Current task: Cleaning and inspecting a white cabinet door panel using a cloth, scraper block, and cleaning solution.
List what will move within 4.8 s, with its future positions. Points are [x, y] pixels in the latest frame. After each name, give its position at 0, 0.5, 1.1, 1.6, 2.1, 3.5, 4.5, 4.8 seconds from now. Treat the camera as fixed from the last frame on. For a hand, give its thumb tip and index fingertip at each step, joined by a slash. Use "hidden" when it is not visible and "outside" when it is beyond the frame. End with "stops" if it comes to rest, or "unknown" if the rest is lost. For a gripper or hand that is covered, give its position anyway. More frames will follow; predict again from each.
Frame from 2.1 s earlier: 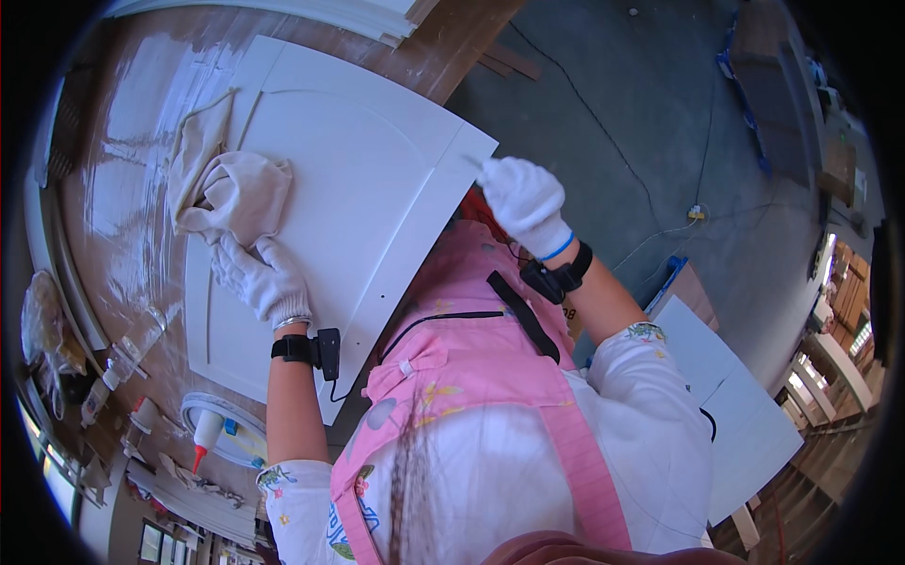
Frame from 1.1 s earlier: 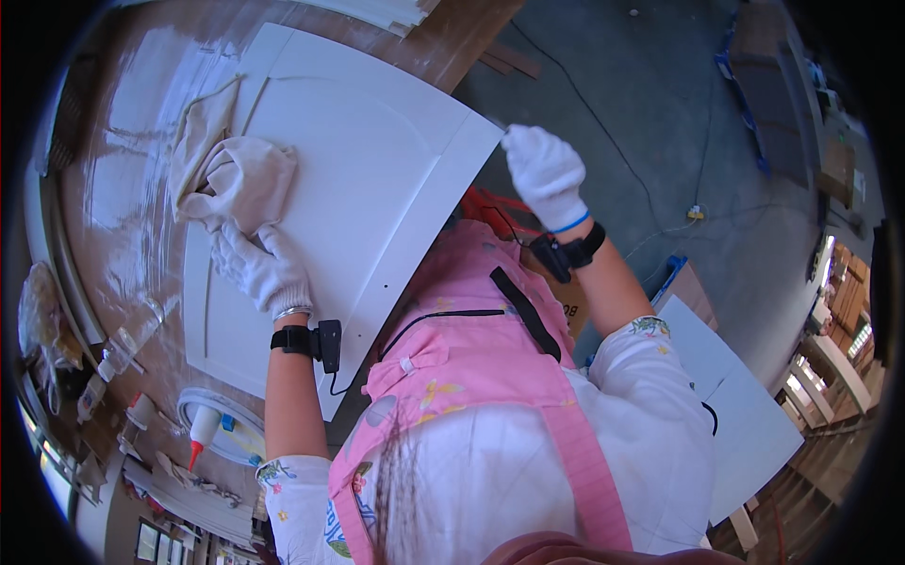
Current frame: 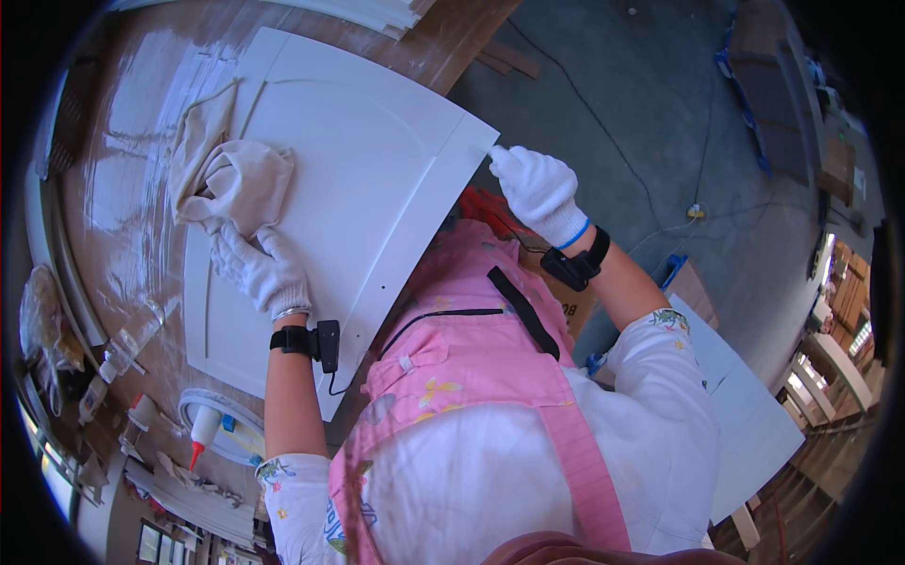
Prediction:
white cabinet door panel: [322, 205] [322, 205] [322, 205] [322, 205] [322, 205] [311, 239] [289, 291] [281, 301]
thin metal scraper blade: [488, 151] [477, 160] [465, 163] [419, 206] [329, 373] [347, 344] [327, 370] [330, 367]
left hand: [264, 229]/[222, 222] [265, 227]/[224, 219] [267, 223]/[224, 216] [297, 365]/[272, 349] [318, 426]/[300, 416] unknown
right hand: [501, 169]/[495, 154] [492, 179]/[488, 167] [477, 184]/[473, 174] [429, 222]/[417, 196] [349, 375]/[321, 375] [359, 331]/[337, 341] [339, 361]/[315, 366] [327, 382]/[314, 380]

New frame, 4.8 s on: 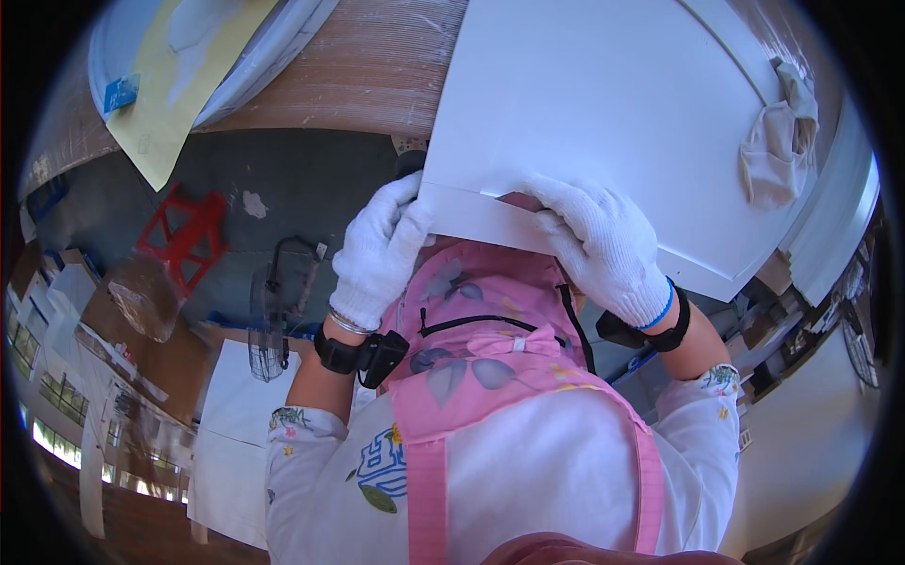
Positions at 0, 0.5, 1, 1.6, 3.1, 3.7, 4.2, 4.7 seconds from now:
white cabinet door panel: [615, 99] [649, 106] [684, 157] stops
thin metal scraper blade: [551, 207] [581, 225] [532, 215] [508, 204] [502, 201] [511, 201] [518, 200] [530, 207]
left hand: [424, 200]/[425, 178] [458, 208]/[461, 192] [512, 126]/[528, 81] [530, 108]/[560, 83] [531, 103]/[556, 77] stops
right hand: [543, 218]/[533, 189] [575, 247]/[584, 231] [513, 253]/[548, 219] [478, 258]/[522, 209] [482, 255]/[521, 203] [472, 257]/[503, 207] [494, 255]/[529, 207] [494, 254]/[535, 209]

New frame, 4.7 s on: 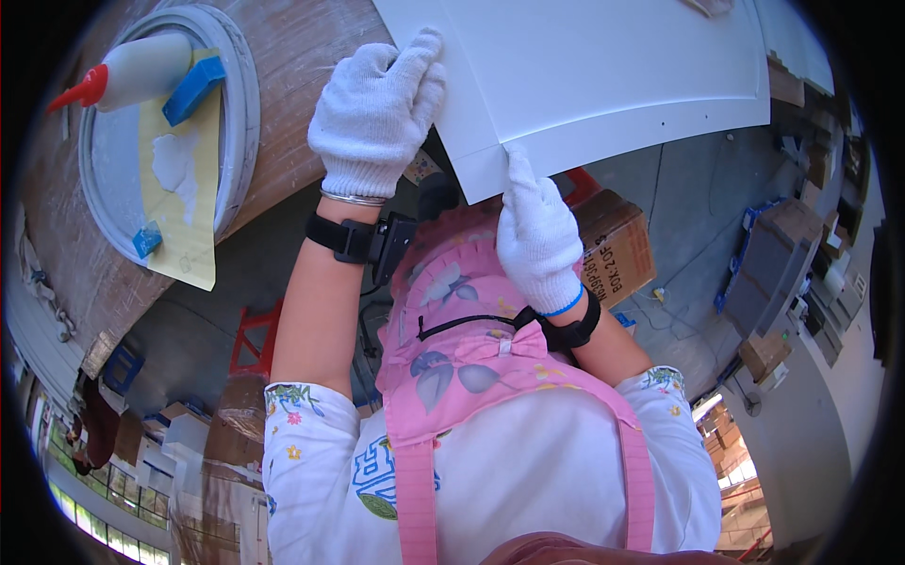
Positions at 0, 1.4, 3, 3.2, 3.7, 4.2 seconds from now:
thin metal scraper blade: [506, 150] [507, 154] [504, 158] [705, 116] [571, 135] [635, 132]
left hand: [434, 70]/[433, 42] [435, 70]/[430, 41] [421, 74]/[420, 41] [407, 78]/[410, 43] [409, 80]/[409, 44] [406, 81]/[403, 47]
right hand: [507, 208]/[508, 147] [503, 200]/[504, 142] [535, 187]/[524, 156] [705, 131]/[709, 122] [598, 158]/[584, 127] [631, 171]/[639, 130]

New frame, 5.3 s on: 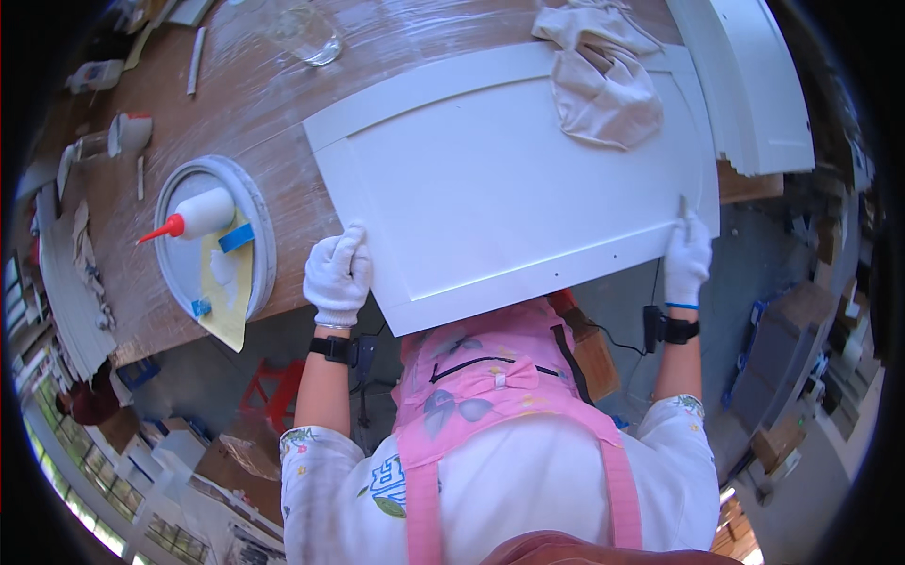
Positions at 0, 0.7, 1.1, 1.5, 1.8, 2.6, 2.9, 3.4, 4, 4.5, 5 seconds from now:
thin metal scraper blade: [683, 208] outside stops
beige cloth: [601, 82] [601, 82] [571, 79] [418, 199] [481, 243] [619, 124] [578, 91] [701, 140] [630, 207] [587, 186] [584, 187]
clear plastic bottle: [300, 28] [300, 28] [300, 28] [300, 28] [300, 28] [300, 28] [300, 28] [300, 28] [300, 28] [279, 32] [280, 205]
left hand: [357, 248]/[359, 229] [358, 236]/[344, 213] [363, 232]/[352, 218] [357, 231]/[353, 220] [346, 245]/[339, 229] [398, 313]/[388, 287] [402, 306]/[396, 292] [393, 294]/[392, 292] [325, 180]/[284, 161] [312, 22]/[258, 21] [305, 208]/[265, 169]
right hand: [680, 221]/[686, 208] outside [579, 34]/[593, 15] [383, 236]/[367, 189] [486, 168]/[474, 133] [614, 118]/[612, 104] [541, 125]/[550, 81] [660, 157]/[672, 137] [620, 167]/[626, 131] [559, 191]/[578, 137] [549, 191]/[564, 138]

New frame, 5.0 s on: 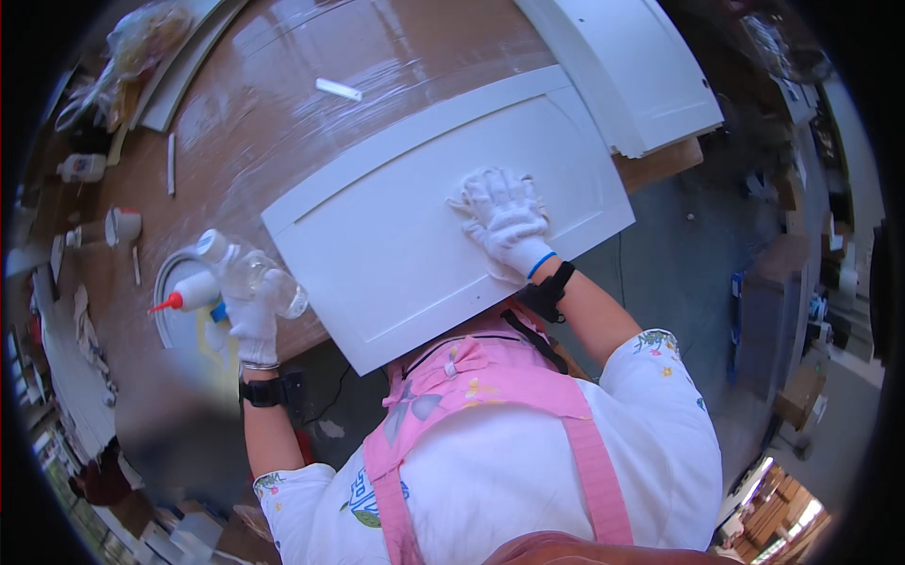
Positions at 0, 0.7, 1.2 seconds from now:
clear plastic bottle: [254, 274] [327, 326] [328, 319]
left hand: [273, 274]/[241, 247] [334, 309]/[321, 318] [337, 299]/[316, 311]
right hand: [468, 230]/[470, 182] [482, 219]/[483, 174] [481, 219]/[481, 175]

